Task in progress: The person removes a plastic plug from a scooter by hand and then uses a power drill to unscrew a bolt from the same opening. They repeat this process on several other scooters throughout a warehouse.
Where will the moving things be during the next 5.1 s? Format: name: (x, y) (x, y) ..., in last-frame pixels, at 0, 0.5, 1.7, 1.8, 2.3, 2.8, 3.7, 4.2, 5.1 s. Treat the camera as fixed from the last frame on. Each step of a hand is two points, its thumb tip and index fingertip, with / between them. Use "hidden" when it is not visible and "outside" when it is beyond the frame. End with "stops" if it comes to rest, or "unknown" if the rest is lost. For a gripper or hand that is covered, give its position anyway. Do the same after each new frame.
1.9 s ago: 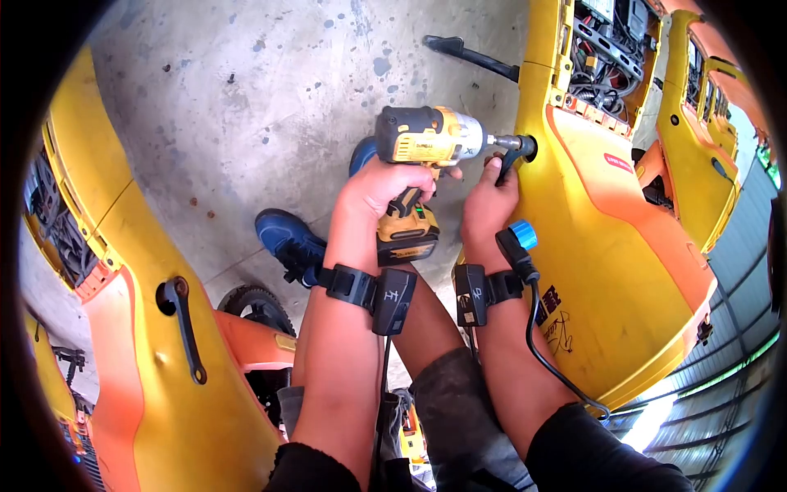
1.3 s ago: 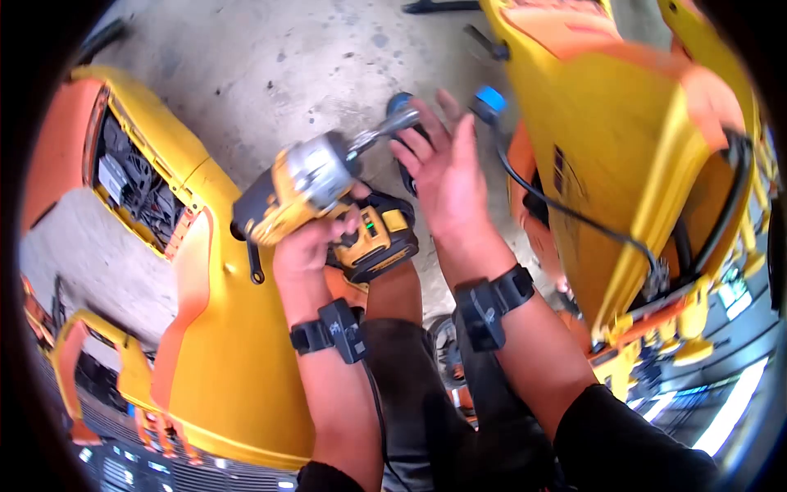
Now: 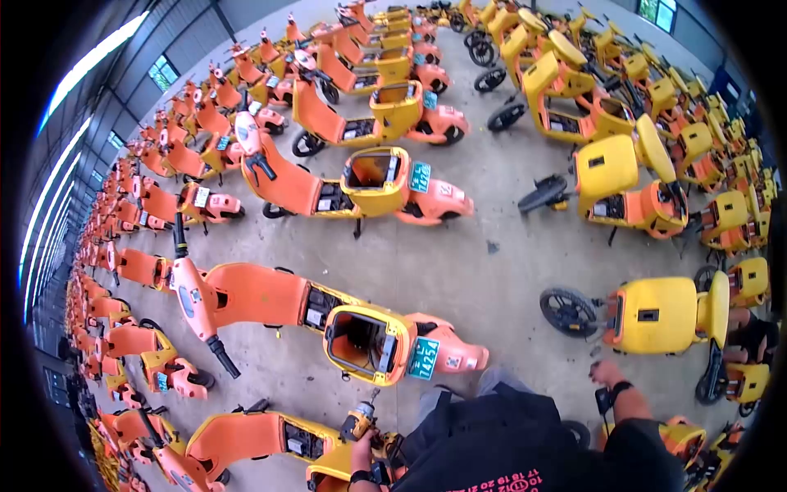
yellow and black cordless impact driver: (363, 428) (393, 411) (415, 277) (409, 253) (423, 199) (428, 110) (403, 117) (400, 154) (406, 166)
left hand: (374, 429)/(373, 422) (401, 411)/(395, 405) (426, 281)/(425, 280) (421, 252)/(421, 253) (429, 207)/(426, 208) (436, 115)/(427, 117) (398, 100)/(396, 105) (389, 189)/(390, 201) (378, 183)/(381, 187)
right hand: (590, 370)/(591, 372) (579, 365)/(576, 367) (570, 208)/(569, 212) (568, 199)/(566, 204) (559, 192)/(558, 197) (504, 109)/(503, 113) (395, 107)/(392, 110) (389, 141)/(390, 146) (387, 158)/(386, 161)

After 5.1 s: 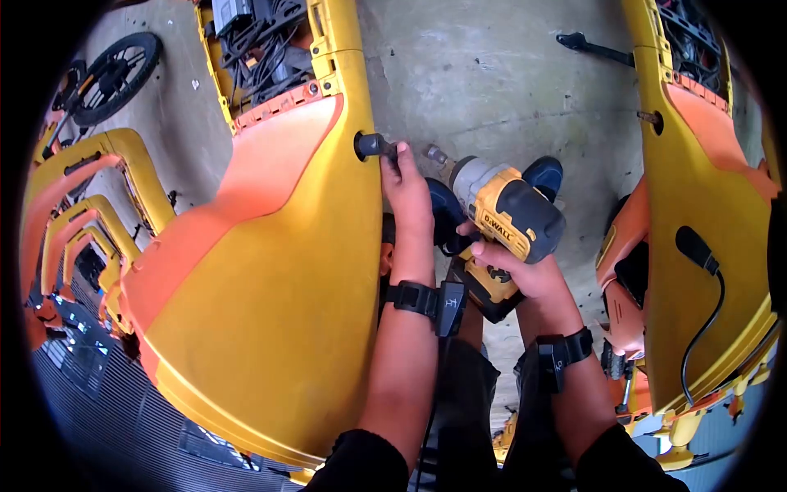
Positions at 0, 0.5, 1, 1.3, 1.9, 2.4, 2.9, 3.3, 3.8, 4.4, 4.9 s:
yellow and black cordless impact driver: (500, 224) (507, 113) (517, 110) (506, 113) (491, 175) stops
left hand: (400, 145)/(402, 139) (404, 155)/(404, 157) (402, 169)/(403, 167) (398, 169)/(398, 168) (400, 158)/(404, 153) (396, 149)/(385, 144) (399, 133)/(387, 131) (403, 136)/(398, 133) (400, 154)/(395, 149) (401, 145)/(396, 142) (403, 139)/(397, 135)
right hand: (474, 247)/(474, 215) (501, 133)/(521, 104) (511, 122)/(529, 93) (517, 118)/(520, 104) (389, 143)/(383, 129) (391, 59)/(380, 45) (388, 72)/(377, 49) (385, 72)/(386, 65) (368, 59)/(384, 63) (376, 85)/(371, 81) (395, 69)/(377, 62)

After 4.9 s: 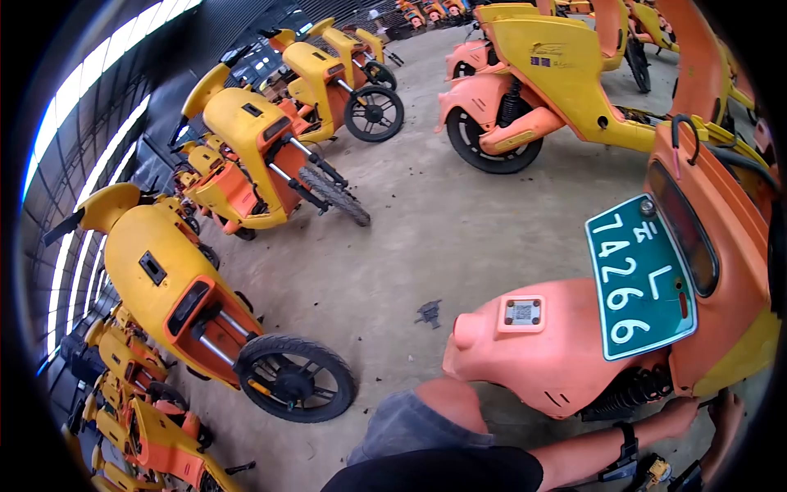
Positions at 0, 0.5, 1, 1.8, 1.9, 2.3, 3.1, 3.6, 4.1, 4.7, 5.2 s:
yellow and black cordless impact driver: (654, 472) (654, 472) (654, 472) (694, 468) (696, 464) (695, 462) (700, 461) (690, 473) (679, 473) (669, 469) (641, 482)
left hand: (693, 410)/(693, 406) (692, 411)/(688, 411) (700, 411)/(689, 409) (698, 413)/(687, 411) (699, 411)/(688, 410) (699, 410)/(690, 408) (697, 408)/(689, 404) (684, 412)/(672, 424) (686, 408)/(685, 415) (644, 437)/(647, 430) (547, 473)/(546, 477)
right hand: (717, 403)/(725, 392) (716, 418)/(718, 404) (676, 464)/(687, 464) (696, 461)/(705, 451) (697, 461)/(706, 446) (695, 462)/(705, 440) (698, 460)/(702, 445) (689, 476)/(693, 455) (678, 478)/(681, 457) (670, 469)/(675, 457) (653, 487)/(659, 479)

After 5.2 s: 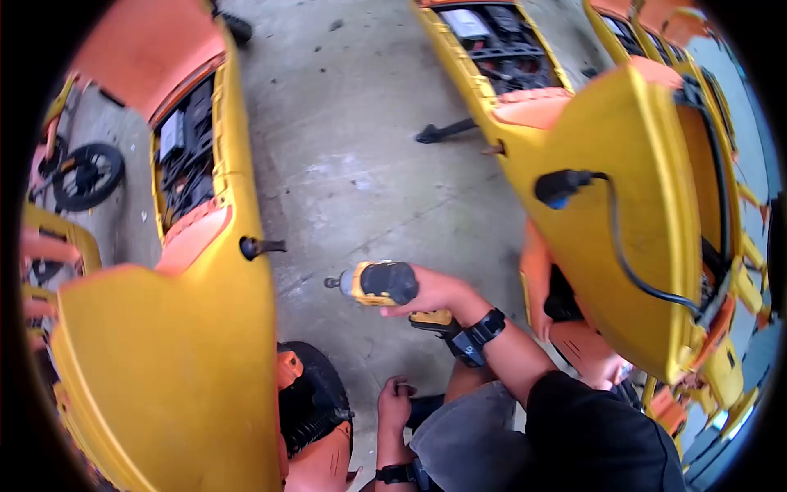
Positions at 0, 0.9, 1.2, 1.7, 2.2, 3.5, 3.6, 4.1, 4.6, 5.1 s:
yellow and black cordless impact driver: (386, 288) hidden hidden (687, 481) (701, 445) (753, 344) (748, 339) (740, 323) (761, 302) hidden
left hand: (401, 383)/(406, 376) outside outside outside outside (748, 218)/(741, 221) (751, 223)/(745, 224) (754, 219)/(745, 218) (747, 189)/(744, 191) (745, 140)/(743, 141)

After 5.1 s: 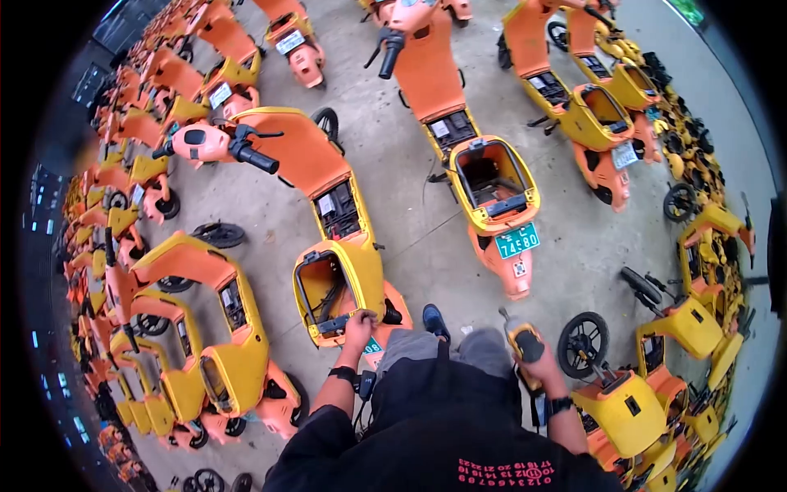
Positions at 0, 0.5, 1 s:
yellow and black cordless impact driver: (525, 347) (418, 232) (418, 234)
left hand: (366, 315)/(374, 312) (402, 288)/(402, 287) (388, 242)/(384, 249)
right hand: (514, 351)/(524, 324) (420, 240)/(410, 220) (412, 233)/(411, 234)

